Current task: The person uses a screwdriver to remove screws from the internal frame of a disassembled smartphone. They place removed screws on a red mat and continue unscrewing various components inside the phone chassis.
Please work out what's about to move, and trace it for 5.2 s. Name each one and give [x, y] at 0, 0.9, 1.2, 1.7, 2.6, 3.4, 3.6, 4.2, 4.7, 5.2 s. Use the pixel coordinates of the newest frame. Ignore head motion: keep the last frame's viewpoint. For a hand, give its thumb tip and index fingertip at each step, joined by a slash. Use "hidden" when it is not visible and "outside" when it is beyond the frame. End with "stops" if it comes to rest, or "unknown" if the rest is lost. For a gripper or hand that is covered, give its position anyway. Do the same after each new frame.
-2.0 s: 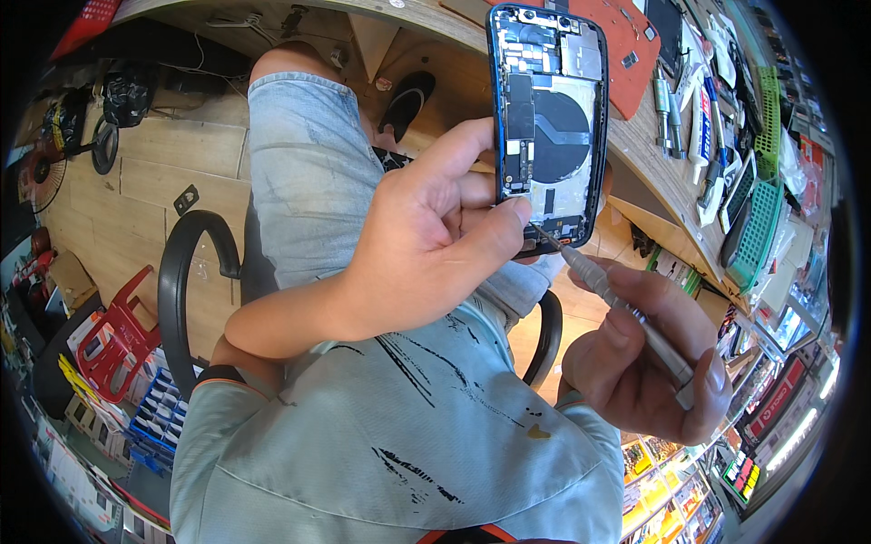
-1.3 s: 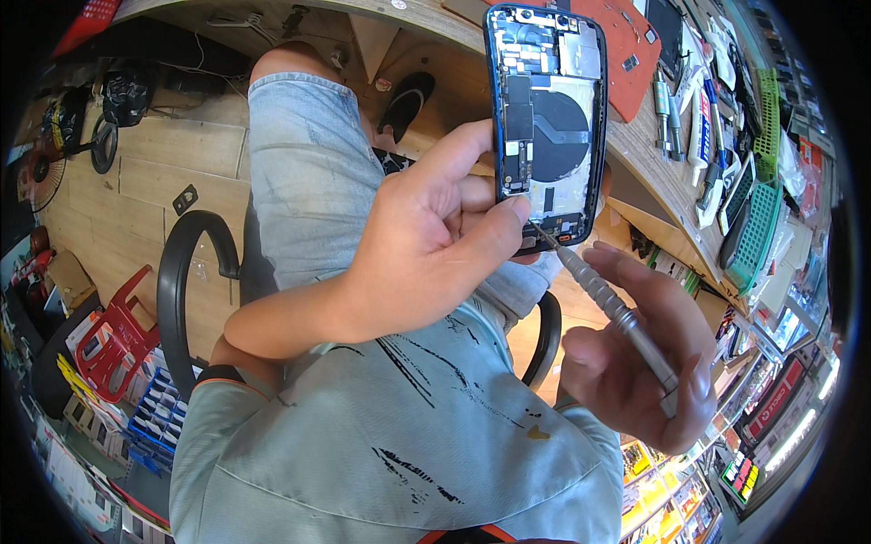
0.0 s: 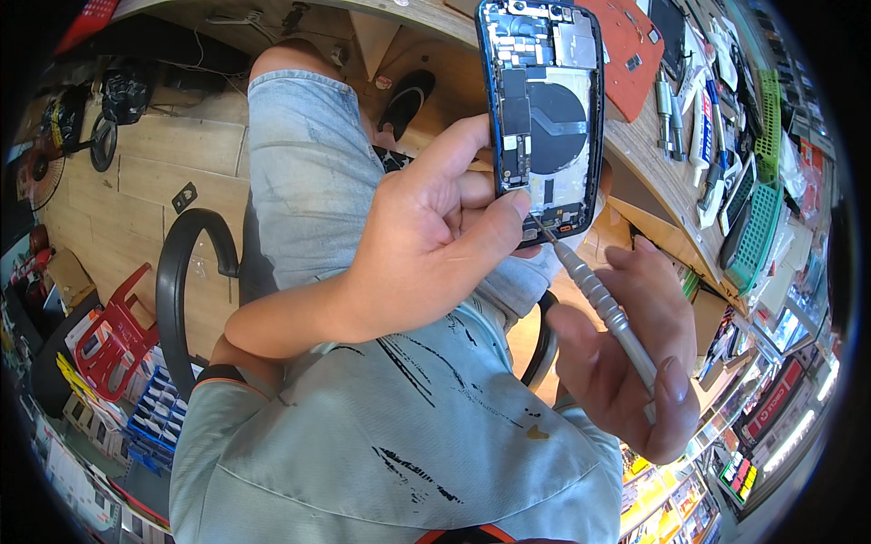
open blue smartphone chassis: [543, 121] [543, 110] [538, 108] [540, 104] [533, 102] [535, 104] [547, 115] [554, 128] [536, 36] [594, 77]
slim silver screwdriver: [610, 313] [619, 289] [620, 282] [629, 272] [626, 268] [628, 273] [662, 299] [720, 293] [734, 177] [692, 103]
left hand: [527, 201]/[526, 121] [523, 192]/[522, 114] [523, 191]/[523, 117] [519, 189]/[523, 109] [514, 185]/[513, 104] [519, 193]/[522, 110] [530, 200]/[535, 121] [527, 207]/[533, 122] [528, 99]/[521, 36] [529, 134]/[572, 65]
right hand: [580, 304]/[689, 363] [584, 277]/[687, 318] [584, 269]/[694, 309] [594, 262]/[699, 304] [576, 255]/[702, 290] [590, 259]/[707, 298] [638, 292]/[749, 335] [718, 279]/[765, 324] [726, 168]/[747, 180] [695, 142]/[694, 129]

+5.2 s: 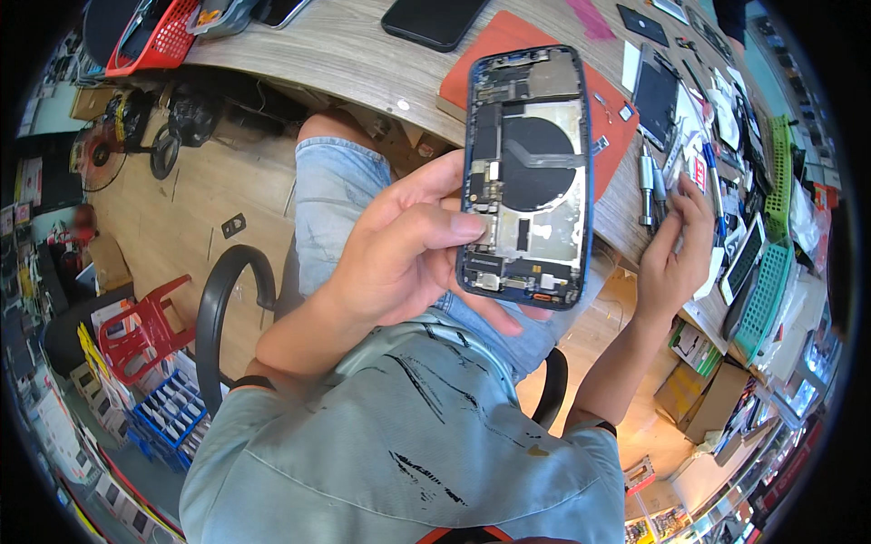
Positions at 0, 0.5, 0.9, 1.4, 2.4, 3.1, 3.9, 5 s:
open blue smartphone chassis: [528, 171] [507, 199] [505, 196] [506, 194] [369, 92] [365, 95] hidden [378, 74]
slim silver screwdriver: [676, 170] [673, 156] [672, 157] [672, 156] [537, 220] [518, 208] [500, 197] [694, 241]
left hand: [461, 226]/[519, 160] [437, 262]/[496, 179] [438, 260]/[490, 170] [451, 259]/[490, 171] [439, 159]/[372, 93] [437, 164]/[363, 92] unknown
right hand: [680, 210]/[677, 196] [673, 206]/[671, 189] [674, 206]/[670, 188] [674, 207]/[671, 188] [539, 244]/[587, 239] [515, 231]/[556, 219] [514, 214]/[544, 183] [691, 244]/[710, 228]

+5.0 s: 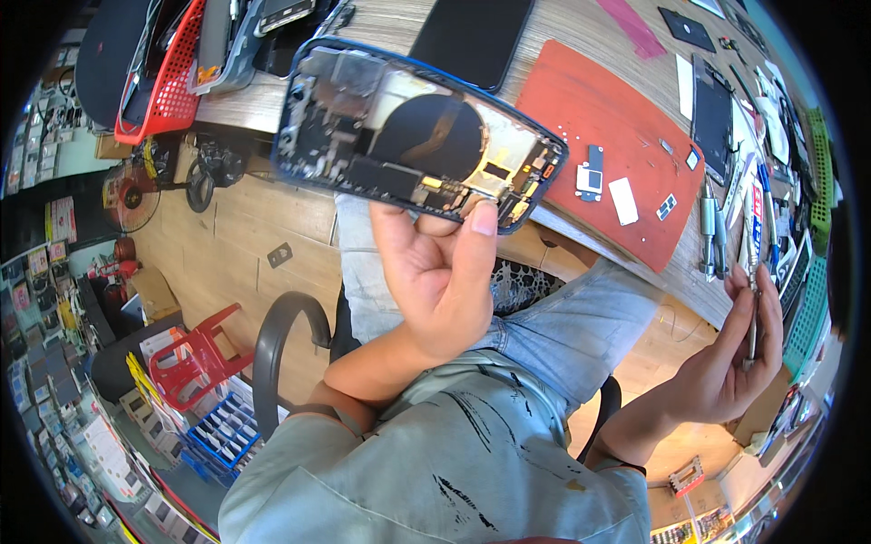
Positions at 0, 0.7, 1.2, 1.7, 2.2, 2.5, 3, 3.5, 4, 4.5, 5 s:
slim silver screwdriver: [751, 292] [750, 198] [737, 194] [747, 224] stops
thick gray screwdriver: [721, 234] [721, 234] [721, 234] [721, 234] [721, 234] [730, 238] [780, 263] [728, 290] [719, 283] stops
left hand: [488, 220]/[415, 150] [465, 221]/[404, 145] [459, 204]/[393, 130] [444, 185]/[424, 141] [457, 187]/[415, 129] [471, 194]/[419, 128] [459, 204]/[400, 131] [450, 208]/[386, 135] stops
right hand: [749, 303]/[769, 288] [740, 244]/[745, 220] [737, 248]/[742, 224] [735, 294]/[749, 279] [715, 284]/[737, 277] [736, 282]/[753, 275] [807, 291]/[806, 261] [721, 282]/[772, 284] [704, 276]/[755, 271] stops

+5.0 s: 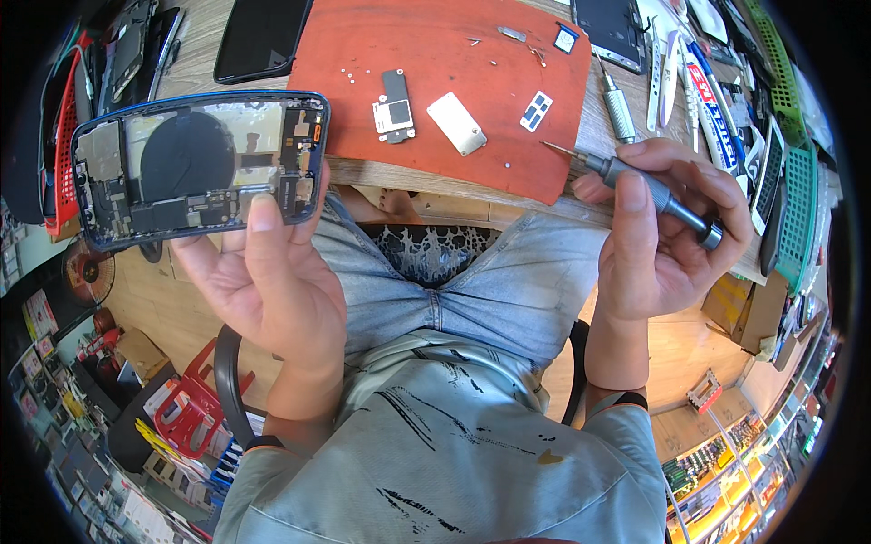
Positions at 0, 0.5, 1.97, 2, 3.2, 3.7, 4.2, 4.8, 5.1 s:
open blue smartphone chassis: [199, 165] [200, 165] [233, 130] [232, 131] [241, 120] [230, 126] [241, 118] [237, 119] [232, 120]
thick gray screwdriver: [646, 189] [666, 183] [349, 278] [349, 277] [281, 293] [304, 272] [309, 277] [327, 266] [326, 265]
left hand: [252, 211]/[187, 167] [257, 214]/[185, 168] [318, 213]/[256, 173] [317, 213]/[254, 173] [325, 204]/[258, 165] [315, 205]/[250, 167] [325, 209]/[261, 166] [324, 208]/[251, 162] [322, 207]/[245, 160]
right hand: [629, 185]/[705, 160] [665, 181]/[723, 151] [349, 276]/[422, 243] [347, 275]/[419, 241] [310, 294]/[253, 264] [323, 275]/[268, 225] [319, 280]/[284, 246] [319, 268]/[300, 225] [317, 274]/[303, 229]

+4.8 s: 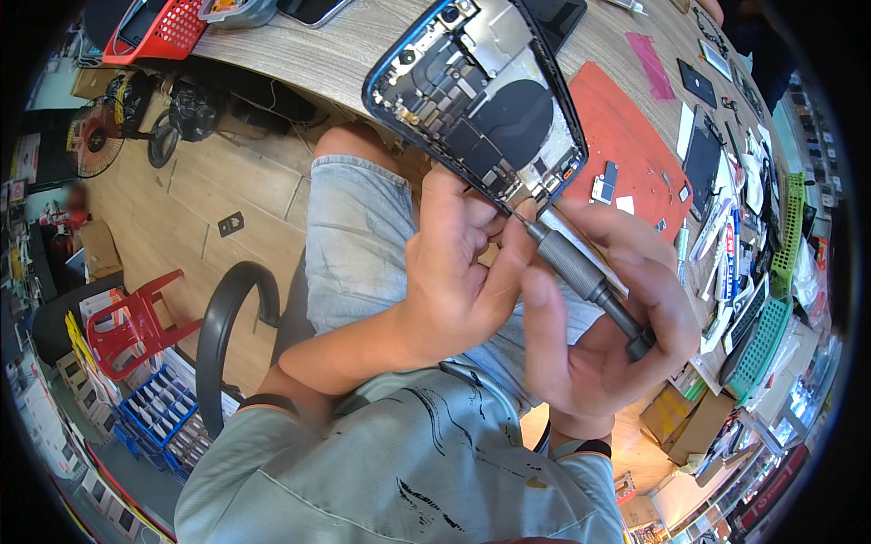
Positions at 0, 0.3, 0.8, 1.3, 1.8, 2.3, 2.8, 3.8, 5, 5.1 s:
open blue smartphone chassis: [487, 103] [486, 102] [482, 102] [427, 129] [467, 160] [496, 173] [523, 201] [509, 273] [432, 379] [435, 379]
thick gray screwdriver: [576, 269] [573, 268] [570, 267] [748, 270] [750, 204] [742, 155] [732, 140] [727, 259] [504, 439] [512, 436]
small narrow metal bracket: [663, 176] [663, 176] [663, 176] [663, 176] [663, 176] [663, 171] [664, 171] [629, 288] [409, 406] [414, 402]
left hand: [517, 218]/[477, 145] [522, 217]/[473, 139] [514, 219]/[474, 142] [448, 212]/[422, 141] [468, 247]/[453, 165] [492, 269]/[484, 174] [505, 293]/[513, 190] [470, 351]/[490, 244] [397, 433]/[417, 352] [399, 432]/[419, 353]
right hand: [531, 265]/[619, 244] [521, 268]/[619, 247] [527, 272]/[600, 255] [702, 285]/[712, 270] [690, 219]/[699, 206] [681, 190]/[689, 180] [678, 186]/[685, 182] [624, 295]/[643, 289] [441, 442]/[413, 436] [445, 439]/[416, 434]

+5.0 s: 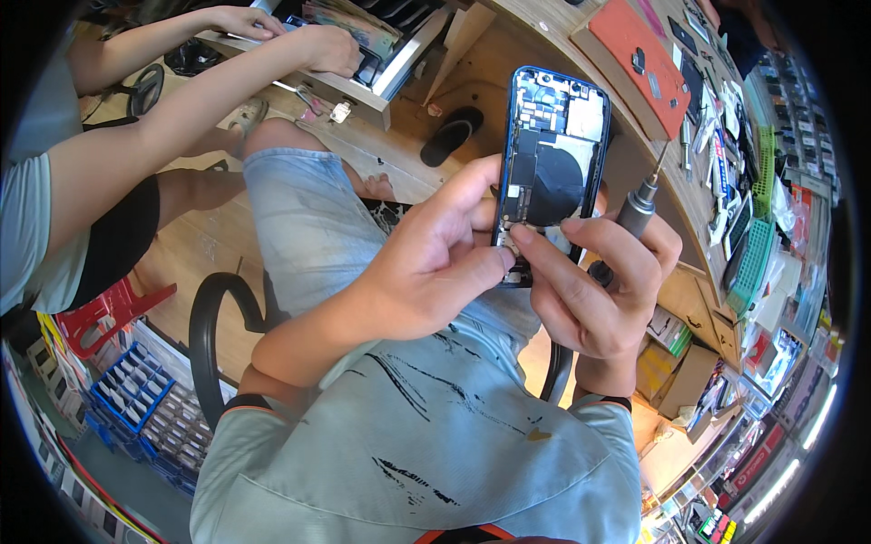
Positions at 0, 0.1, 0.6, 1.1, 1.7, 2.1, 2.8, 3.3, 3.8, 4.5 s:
open blue smartphone chassis: [553, 171] [554, 173] [549, 178] [556, 185] [565, 182] [549, 120] [536, 29] [520, 33] [540, 2] [535, 4]
thick gray screwdriver: [633, 220] [637, 218] [649, 236] [646, 237] [643, 243] [737, 232] [729, 157] [715, 164] [710, 157] [725, 133]
left hand: [508, 258]/[527, 155] [508, 259]/[528, 157] [516, 232]/[527, 163] [515, 242]/[535, 173] [516, 241]/[537, 164] [528, 173]/[522, 101] [540, 81]/[514, 27] [522, 79]/[494, 25] [553, 48]/outside [548, 42]/outside
right hand: [547, 276]/[540, 242] [548, 275]/[542, 239] [549, 276]/[541, 245] [549, 284]/[547, 248] [556, 280]/[556, 249] [720, 274]/[741, 268] [730, 167]/[748, 168] [715, 167]/[737, 171] [707, 158]/[729, 164] [717, 147]/[722, 132]

